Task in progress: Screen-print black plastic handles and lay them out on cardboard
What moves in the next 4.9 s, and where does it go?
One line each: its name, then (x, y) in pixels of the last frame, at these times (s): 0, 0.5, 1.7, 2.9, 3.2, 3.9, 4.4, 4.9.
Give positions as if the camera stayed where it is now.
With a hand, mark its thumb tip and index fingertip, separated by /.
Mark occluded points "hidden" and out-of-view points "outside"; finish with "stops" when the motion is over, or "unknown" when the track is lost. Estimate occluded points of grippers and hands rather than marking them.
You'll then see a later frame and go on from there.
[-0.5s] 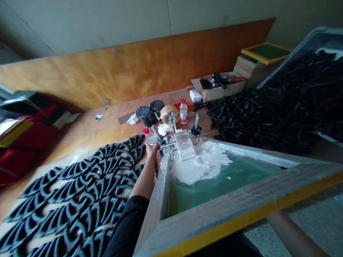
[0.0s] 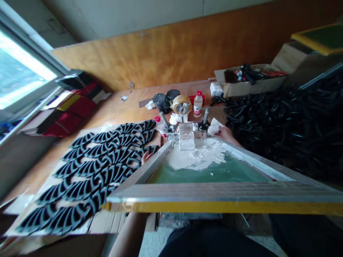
aluminium screen-printing frame with yellow edge: (206, 170) (206, 170) (206, 170) (198, 186) (198, 186) (201, 206) (213, 190) (213, 190)
ink-covered squeegee: (186, 136) (186, 136) (186, 136) (184, 205) (189, 215) (179, 162) stops
black plastic handle: hidden (193, 181) (215, 169) hidden hidden hidden (183, 200) (120, 236)

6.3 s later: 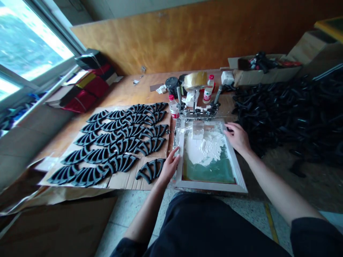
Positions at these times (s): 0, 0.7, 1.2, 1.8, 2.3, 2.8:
aluminium screen-printing frame with yellow edge: (206, 156) (205, 153) (208, 157) (224, 113) stops
ink-covered squeegee: (198, 131) (201, 157) (198, 129) (198, 104) (198, 104) hidden
black plastic handle: hidden hidden hidden (199, 152) (139, 176) hidden
left hand: (180, 154)/(179, 149) (181, 157)/(180, 152) (179, 151)/(179, 146) (193, 148)/(199, 151) (148, 173)/(151, 178) (144, 175)/(142, 183)
right hand: (223, 131)/(223, 125) (204, 157)/(200, 159) (203, 127)/(200, 118) (203, 153)/(204, 154) (250, 143)/(246, 140) (253, 148)/(250, 144)

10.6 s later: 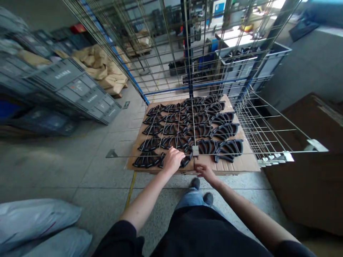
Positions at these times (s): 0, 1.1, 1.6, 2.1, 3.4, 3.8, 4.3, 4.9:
taped flat cardboard sheet: (311, 164) (311, 164) (337, 174) (326, 174) outside outside hidden hidden
hinged wire rack shelf: (193, 125) (204, 114) (230, 110) (260, 106) hidden hidden hidden hidden
left hand: (185, 155)/(184, 158) (260, 150)/(257, 149) unknown
right hand: (197, 168)/(194, 165) (328, 201)/(321, 197) outside outside unknown

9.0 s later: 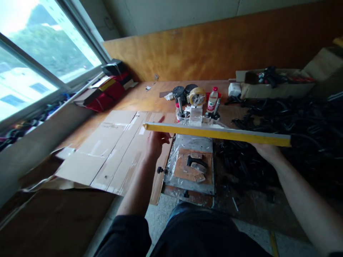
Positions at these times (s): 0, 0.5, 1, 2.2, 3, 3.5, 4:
aluminium screen-printing frame with yellow edge: (212, 132) (194, 165) (196, 163) (199, 159) (207, 129) (207, 129) (197, 165)
ink-covered squeegee: (196, 116) (196, 116) (200, 149) (195, 114) stops
black plastic handle: (196, 161) hidden hidden hidden hidden (149, 167) (149, 167)
black plastic handle: hidden hidden hidden hidden (226, 159) (197, 164) hidden
left hand: (158, 125)/(167, 124) (173, 164)/(173, 156) (175, 164)/(175, 158) (161, 148)/(171, 148) unknown
right hand: (247, 138)/(245, 137) (200, 139)/(199, 129) (199, 150)/(200, 149) (219, 125)/(218, 122) (224, 164)/(226, 161) (204, 164)/(196, 160) (224, 146)/(222, 144)

